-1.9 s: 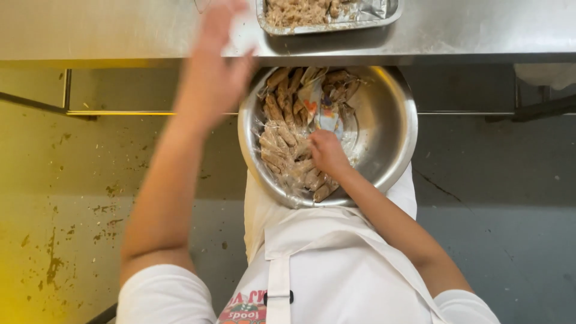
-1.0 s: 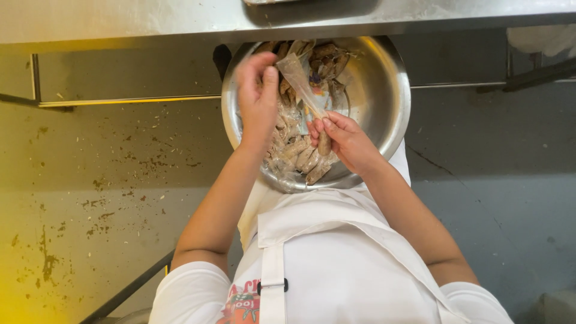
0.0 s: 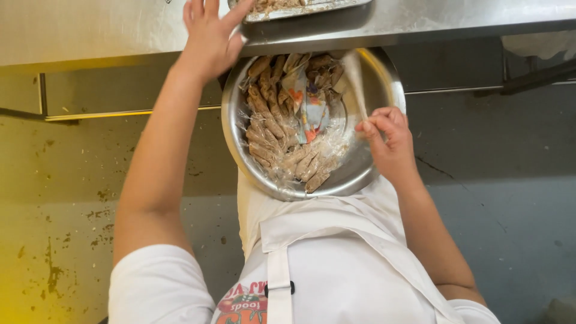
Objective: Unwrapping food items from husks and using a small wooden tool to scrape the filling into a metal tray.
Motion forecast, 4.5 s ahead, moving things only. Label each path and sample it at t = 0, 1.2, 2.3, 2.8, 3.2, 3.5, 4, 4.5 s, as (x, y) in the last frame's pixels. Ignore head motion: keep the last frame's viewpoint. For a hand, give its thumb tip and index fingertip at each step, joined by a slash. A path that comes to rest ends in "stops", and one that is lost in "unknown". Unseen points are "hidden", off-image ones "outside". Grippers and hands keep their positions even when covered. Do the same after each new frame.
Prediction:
patterned wiping cloth: (306, 101) (306, 101) (344, 116) (293, 68) (320, 105) (311, 90) (295, 82) (295, 82)
plastic-wrapped sausage: (364, 131) (316, 146) (349, 141) (333, 147) (334, 131) (334, 120) hidden hidden
plastic-wrapped sausage: hidden hidden hidden hidden hidden hidden (288, 163) (303, 160)
left hand: (233, 31)/outside (313, 147)/(312, 144) (339, 118)/(340, 101) (268, 48)/(261, 49) (321, 95)/(323, 108) (318, 93)/(315, 69) unknown
right hand: (365, 124)/(357, 130) (319, 140)/(315, 131) (353, 120)/(348, 123) (340, 126)/(334, 137) (318, 129)/(320, 137) (337, 107)/(331, 108) (296, 159)/(296, 162) (306, 126)/(301, 130)

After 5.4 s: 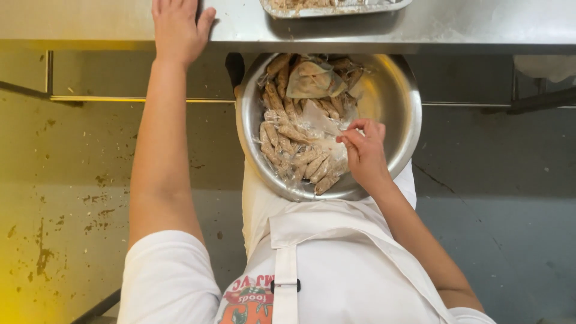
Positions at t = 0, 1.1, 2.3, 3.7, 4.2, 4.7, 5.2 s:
patterned wiping cloth: (313, 81) (313, 81) (313, 81) (313, 81) (313, 81) (329, 77) (373, 107)
plastic-wrapped sausage: (295, 134) (345, 135) (413, 138) (338, 155) (335, 150) (355, 139) (362, 131)
left hand: (211, 8)/outside outside unknown
right hand: (346, 136)/(338, 141) (363, 109)/(356, 123) (410, 130)/(397, 134) (339, 146)/(339, 138) (339, 144)/(336, 140) (359, 124)/(352, 125) (362, 129)/(356, 130)

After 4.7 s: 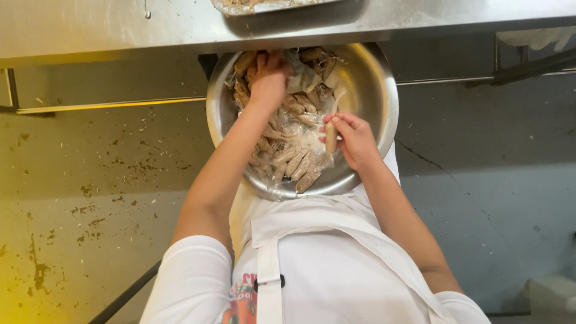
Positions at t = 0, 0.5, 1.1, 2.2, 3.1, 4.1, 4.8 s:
patterned wiping cloth: (299, 74) (341, 107) (316, 84) stops
plastic-wrapped sausage: hidden hidden (270, 133) (321, 158) (393, 135) (318, 149) (316, 152)
left hand: (287, 82)/(293, 76) (337, 109)/(338, 100) (243, 10)/outside (264, 85)/(270, 74) unknown
right hand: (333, 122)/(326, 123) (333, 129)/(328, 131) (310, 142)/(309, 145) (314, 136)/(308, 142) (396, 122)/(383, 131) (317, 142)/(315, 141) (320, 138)/(325, 131)

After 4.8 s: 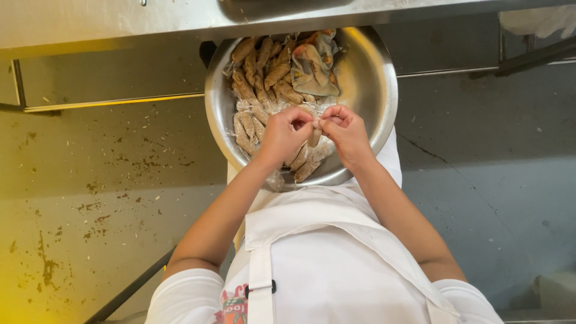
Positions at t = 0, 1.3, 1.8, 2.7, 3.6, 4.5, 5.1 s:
patterned wiping cloth: (315, 65) (344, 101) (323, 93) stops
plastic-wrapped sausage: (315, 136) (345, 122) (289, 67) hidden hidden hidden hidden
plastic-wrapped sausage: hidden hidden hidden (278, 136) (301, 138) (382, 122) (307, 126)
left hand: (315, 127)/(315, 123) (348, 93)/(351, 89) (233, 31)/outside (259, 78)/(271, 75) (266, 101)/(249, 76) unknown
right hand: (319, 121)/(324, 114) (345, 116)/(339, 121) (294, 63)/(292, 59) (267, 99)/(267, 108) (293, 118)/(287, 130) (389, 106)/(378, 117) (320, 109)/(318, 107)

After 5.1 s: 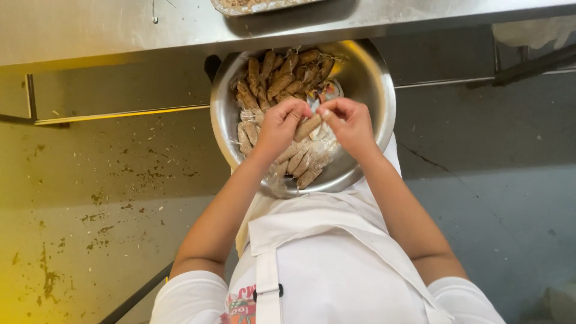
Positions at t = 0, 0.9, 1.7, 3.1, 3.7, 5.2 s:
patterned wiping cloth: (326, 94) (326, 94) (332, 105) (330, 114) stops
plastic-wrapped sausage: (308, 127) (318, 149) (350, 136) hidden hidden hidden
plastic-wrapped sausage: hidden hidden hidden hidden (295, 141) (386, 119)
left hand: (307, 105)/(314, 115) (317, 145)/(319, 141) (332, 95)/(333, 89) (269, 125)/(271, 117) (277, 82)/(289, 102) (332, 80)/(339, 80)
right hand: (320, 112)/(318, 109) (321, 147)/(322, 142) (357, 114)/(350, 114) (289, 109)/(292, 106) (295, 120)/(287, 129) (382, 118)/(375, 125)

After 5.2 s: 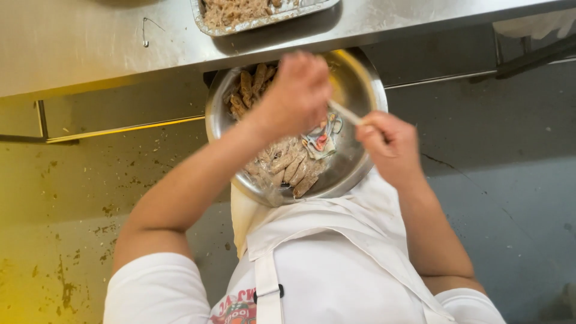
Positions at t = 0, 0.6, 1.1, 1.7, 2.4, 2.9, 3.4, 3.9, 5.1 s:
patterned wiping cloth: (322, 137) (322, 137) (322, 137) (322, 137) (321, 128) (282, 152) (257, 154) (264, 157) (270, 162)
plastic-wrapped sausage: (367, 131) (321, 137) (315, 131) (313, 155) (332, 157) (291, 174) (262, 111) hidden hidden
plastic-wrapped sausage: hidden hidden hidden hidden hidden hidden hidden (271, 111) (290, 148)
left hand: (313, 95)/(319, 95) (323, 119)/(334, 130) (317, 125)/(319, 119) (313, 152)/(311, 148) (316, 120)/(317, 116) (281, 154)/(283, 156) (251, 151)/(255, 136) (265, 150)/(265, 143) (271, 115)/(284, 115)
right hand: (364, 130)/(358, 137) (327, 108)/(324, 106) (319, 133)/(318, 128) (315, 149)/(316, 142) (332, 137)/(326, 137) (293, 168)/(291, 172) (268, 107)/(256, 103) (281, 107)/(283, 109) (284, 137)/(279, 140)

